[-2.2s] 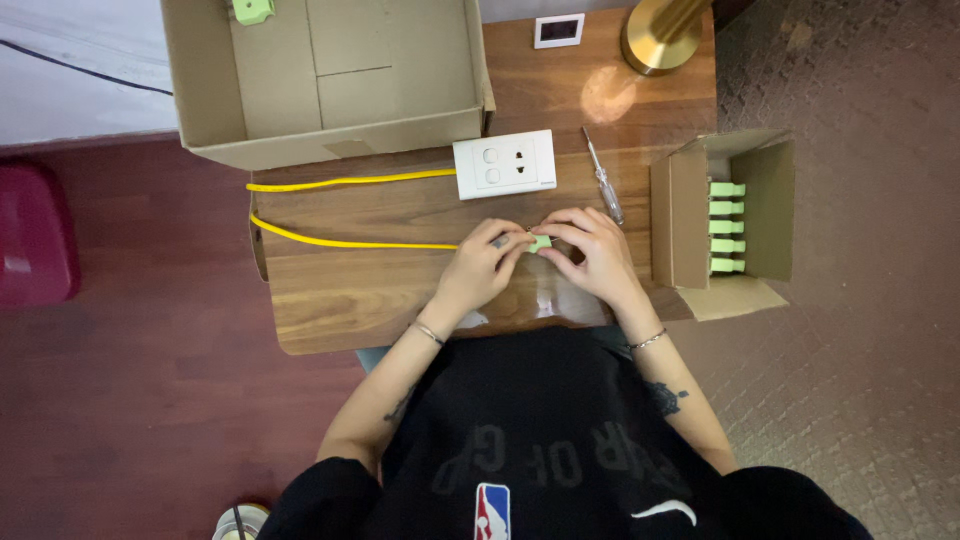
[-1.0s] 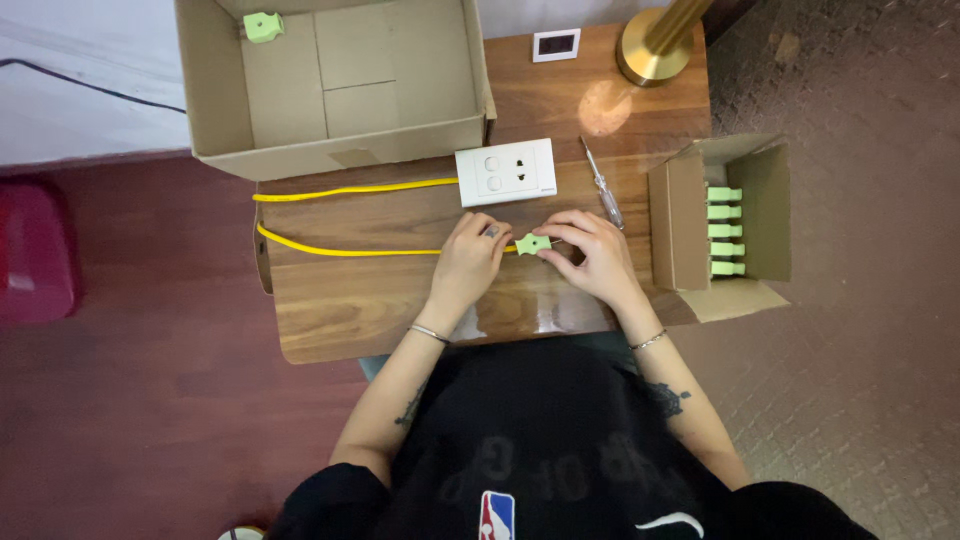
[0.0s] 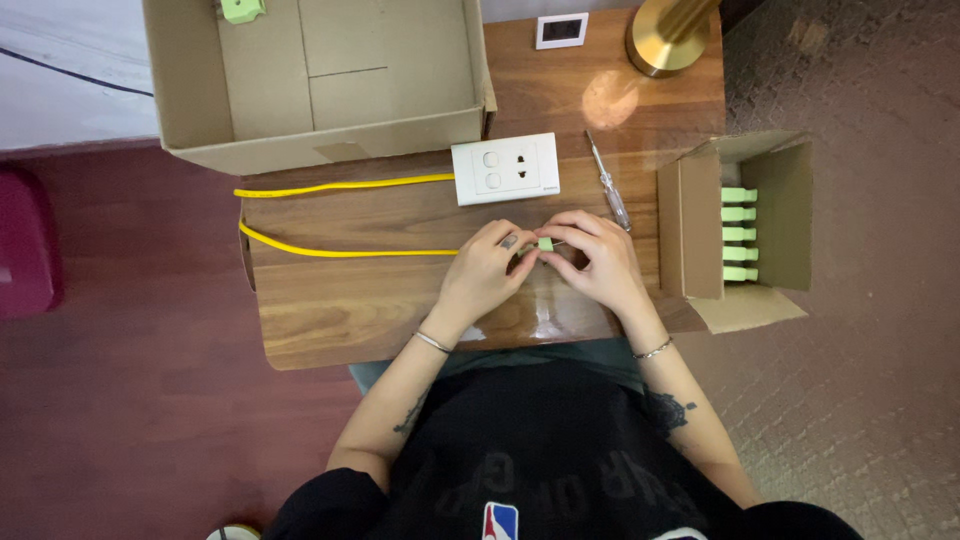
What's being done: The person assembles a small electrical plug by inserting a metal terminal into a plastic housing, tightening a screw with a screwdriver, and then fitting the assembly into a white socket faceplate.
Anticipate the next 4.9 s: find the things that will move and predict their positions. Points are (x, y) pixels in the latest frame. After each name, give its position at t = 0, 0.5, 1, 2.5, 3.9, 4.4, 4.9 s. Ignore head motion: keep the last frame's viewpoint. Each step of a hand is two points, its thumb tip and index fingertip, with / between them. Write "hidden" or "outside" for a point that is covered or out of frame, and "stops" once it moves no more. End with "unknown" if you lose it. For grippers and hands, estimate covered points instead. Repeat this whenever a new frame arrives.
light green electrical plug: (543, 245) (544, 245) (539, 243) (529, 227) stops
clear-handled screwdriver: (607, 181) (607, 181) (607, 181) (607, 181) (607, 181) (607, 180) (610, 208)
left hand: (534, 252)/(534, 243) (531, 260)/(535, 248) (525, 259)/(535, 251) (518, 238)/(521, 231) stops
right hand: (539, 254)/(539, 236) (540, 255)/(539, 237) (541, 253)/(538, 232) (548, 247)/(545, 249) (529, 234)/(528, 236) (595, 211)/(615, 197) (614, 226)/(625, 219)

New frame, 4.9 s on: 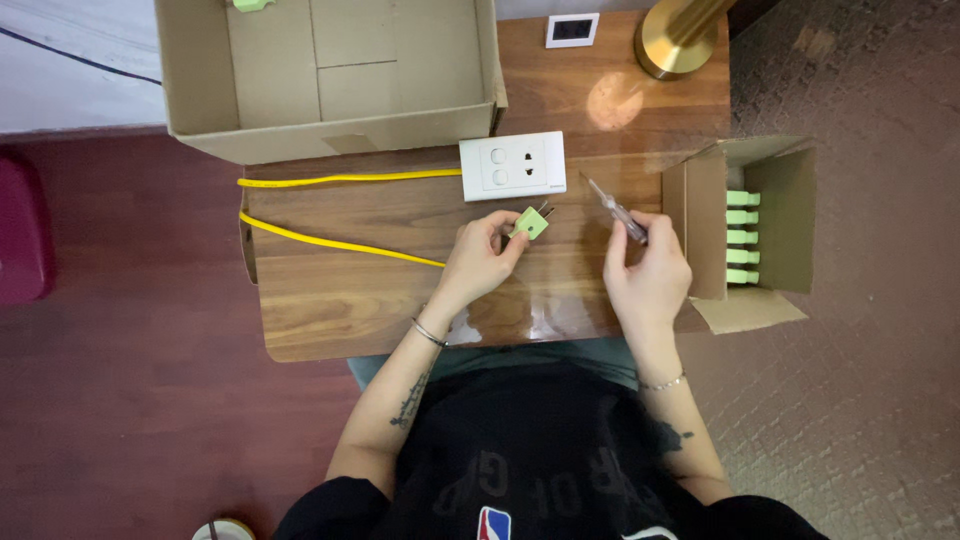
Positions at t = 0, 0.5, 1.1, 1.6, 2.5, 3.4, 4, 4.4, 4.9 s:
clear-handled screwdriver: (617, 210) (577, 258) (570, 260) (566, 254) stops
right hand: (620, 228)/(631, 221) (589, 275)/(593, 268) (578, 277)/(582, 270) (575, 269)/(577, 250) (571, 263)/(572, 250) (565, 264)/(574, 253) (569, 259)/(589, 262) (572, 270)/(578, 261) (565, 257)/(581, 264)

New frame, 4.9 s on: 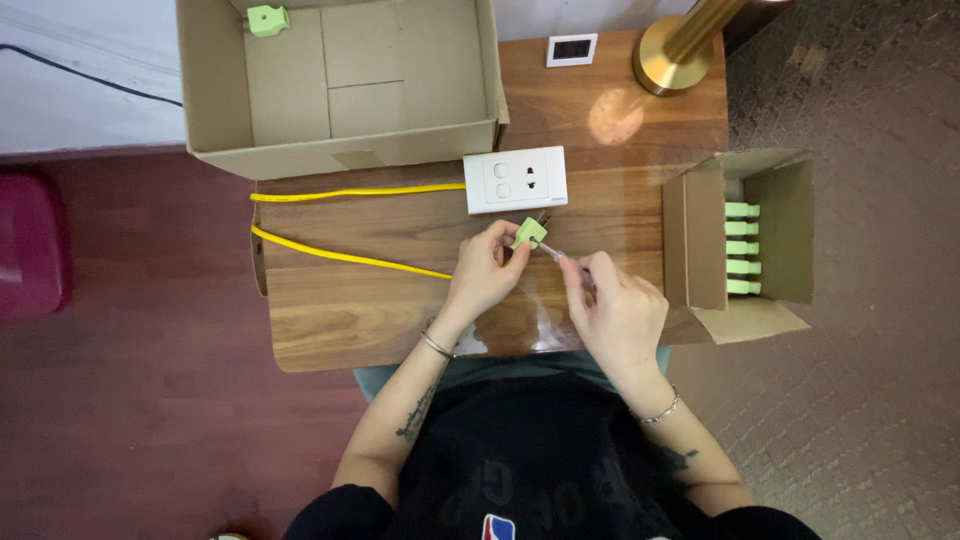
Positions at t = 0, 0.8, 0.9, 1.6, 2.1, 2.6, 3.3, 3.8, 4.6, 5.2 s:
light green electrical plug: (531, 233) (531, 233) (532, 233) (531, 233) (531, 233) (532, 234) (531, 234) (533, 236) (570, 165) (538, 171)
yellow electrical cable: (362, 260) (362, 260) (362, 261) (362, 260) (362, 261) (362, 260) (362, 261) (360, 260) (370, 201) (364, 197)
clear-handled screwdriver: (566, 260) (565, 260) (566, 259) (564, 257) (564, 258) (580, 259) (605, 203) (616, 206) stops
left hand: (524, 249)/(522, 241) (523, 249)/(525, 239) (524, 248)/(525, 239) (525, 251)/(525, 241) (525, 251)/(525, 240) (526, 251)/(525, 239) (526, 252)/(525, 239) (525, 251)/(524, 242) (520, 246)/(526, 234) (515, 202)/(490, 175)
right hand: (566, 268)/(582, 274) (563, 264)/(584, 274) (564, 266)/(583, 269) (572, 272)/(583, 268) (570, 260)/(588, 279) (592, 257)/(602, 271) (607, 220)/(618, 221) (566, 252)/(558, 244) (557, 172)/(567, 155) (524, 182)/(537, 157)

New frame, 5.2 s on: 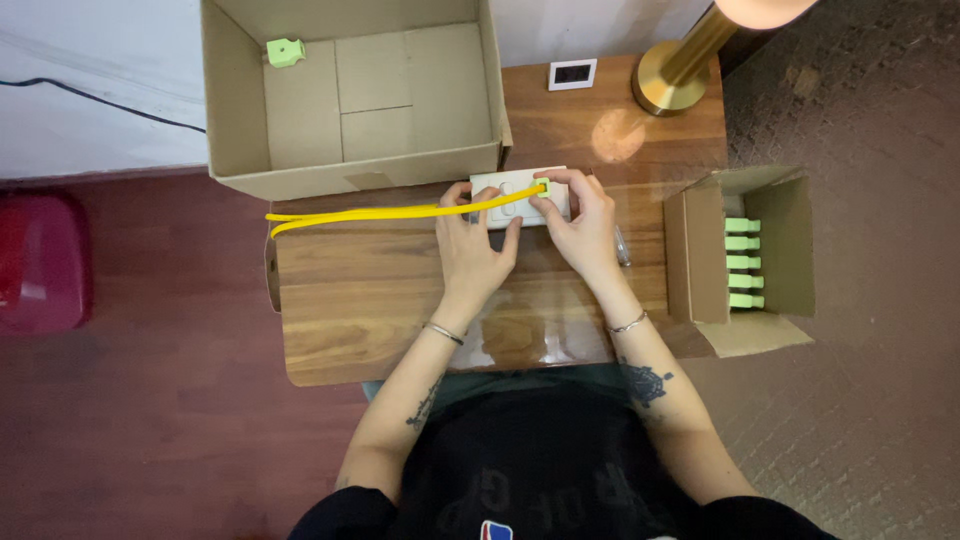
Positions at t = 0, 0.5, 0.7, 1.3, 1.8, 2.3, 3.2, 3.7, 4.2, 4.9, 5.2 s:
left hand: (519, 218)/(495, 192) (519, 218)/(507, 185) (518, 217)/(507, 185) (513, 212)/(499, 196) (503, 205)/(489, 195) (503, 209)/(488, 202) (532, 222)/(502, 184) stops

